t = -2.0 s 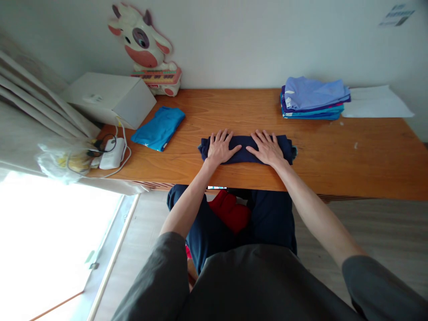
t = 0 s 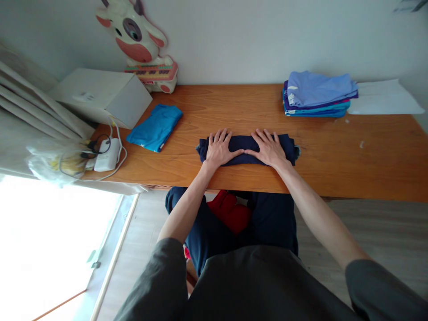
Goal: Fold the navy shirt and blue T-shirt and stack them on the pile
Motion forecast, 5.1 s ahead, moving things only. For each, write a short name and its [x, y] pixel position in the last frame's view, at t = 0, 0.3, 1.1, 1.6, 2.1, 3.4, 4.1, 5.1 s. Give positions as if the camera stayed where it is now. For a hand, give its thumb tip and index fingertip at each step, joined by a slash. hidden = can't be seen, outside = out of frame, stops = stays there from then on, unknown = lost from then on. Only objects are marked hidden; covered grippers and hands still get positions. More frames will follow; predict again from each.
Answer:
navy shirt: [246, 148] [246, 148] [246, 149] [245, 150] [247, 161] [245, 161] [245, 166] [246, 166]
left hand: [243, 150]/[233, 132] [243, 150]/[233, 133] [242, 149]/[232, 133] [240, 149]/[232, 133] [202, 156]/[207, 150] [206, 165]/[201, 161] [203, 165]/[191, 158] [206, 172]/[204, 160]
right hand: [245, 149]/[251, 132] [245, 150]/[250, 132] [247, 149]/[251, 133] [246, 150]/[250, 134] [248, 159]/[249, 138] [276, 161]/[282, 155] [288, 161]/[292, 149] [287, 162]/[284, 158]

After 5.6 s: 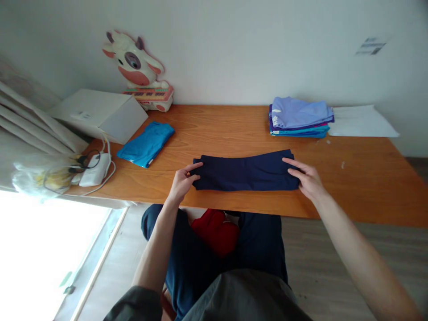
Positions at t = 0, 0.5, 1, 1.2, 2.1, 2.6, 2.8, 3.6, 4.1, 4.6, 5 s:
navy shirt: [245, 173] [310, 88] [295, 111] stops
blue T-shirt with white print: [146, 144] [146, 144] [144, 146] [144, 141] [214, 153] [213, 160] [212, 162] [191, 160] [189, 158] [225, 167] [226, 165]
left hand: [199, 177]/[201, 164] [260, 92]/[261, 84] [175, 138]/[170, 129] [163, 150]/[151, 141] [217, 167]/[224, 163] [209, 165]/[203, 175] [209, 166]/[201, 176] [159, 180]/[160, 178] unknown
right hand: [284, 169]/[281, 160] [368, 83]/[368, 71] [278, 156]/[272, 150] [265, 163]/[259, 154] [265, 163]/[261, 152] [265, 163]/[261, 152] [265, 163]/[261, 152] [248, 159]/[243, 151] [221, 165]/[216, 155] [258, 159]/[259, 150] [265, 152]/[263, 151]

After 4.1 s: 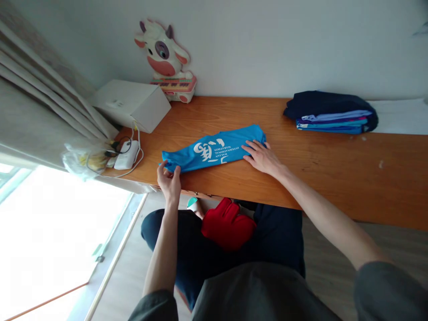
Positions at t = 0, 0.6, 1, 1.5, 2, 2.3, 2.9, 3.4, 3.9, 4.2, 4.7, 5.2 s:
blue T-shirt with white print: [215, 149] [252, 160] [251, 157] [254, 167] [254, 173] [255, 174] [255, 176] [255, 177] [252, 174] [251, 172] [249, 159] [250, 154]
right hand: [244, 157]/[240, 148] [285, 154]/[285, 144] [292, 147]/[290, 145] [318, 185]/[316, 185] [307, 201]/[307, 205] [316, 194]/[315, 195] [317, 183]/[316, 185] [324, 179]/[324, 179] [298, 179]/[305, 177] [290, 190]/[301, 179] [290, 167]/[301, 161] [292, 161]/[300, 158]

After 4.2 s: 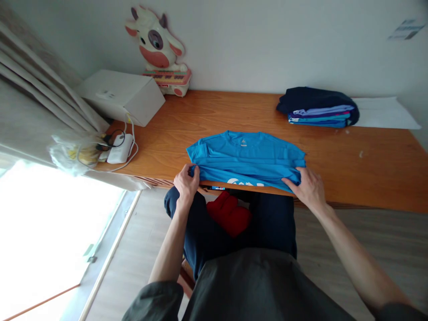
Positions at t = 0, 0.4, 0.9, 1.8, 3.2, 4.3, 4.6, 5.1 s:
blue T-shirt with white print: [247, 160] [246, 149] [246, 145] stops
left hand: [197, 167]/[195, 167] [200, 159]/[199, 158] [199, 157]/[199, 154] [197, 158]/[201, 156] [200, 159]/[199, 157] [197, 161]/[202, 159] stops
right hand: [283, 179]/[292, 169] [282, 158]/[292, 152] [284, 152]/[291, 150] [285, 153]/[291, 151] [284, 152]/[291, 151] [291, 152]/[291, 154] [290, 151]/[291, 154] [296, 153]/[292, 149]

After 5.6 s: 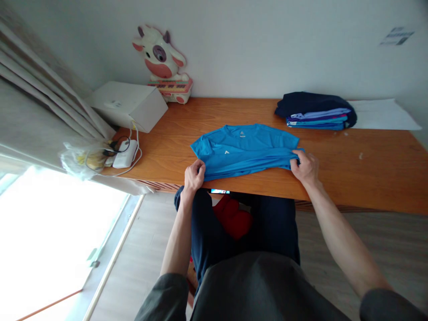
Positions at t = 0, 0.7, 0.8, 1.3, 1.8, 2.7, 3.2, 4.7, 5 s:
left hand: [203, 166]/[205, 169] [211, 163]/[212, 164] [210, 162]/[212, 162] [223, 175]/[220, 170] [220, 171]/[215, 179] [208, 155]/[206, 149] [189, 156]/[181, 146] [219, 140]/[207, 127] [211, 136]/[200, 125]
right hand: [293, 158]/[289, 152] [284, 158]/[283, 157] [287, 156]/[285, 154] [287, 165]/[287, 162] [287, 175]/[292, 180] [278, 151]/[276, 146] [316, 162]/[330, 154] [283, 142]/[296, 133] [286, 138]/[298, 131]

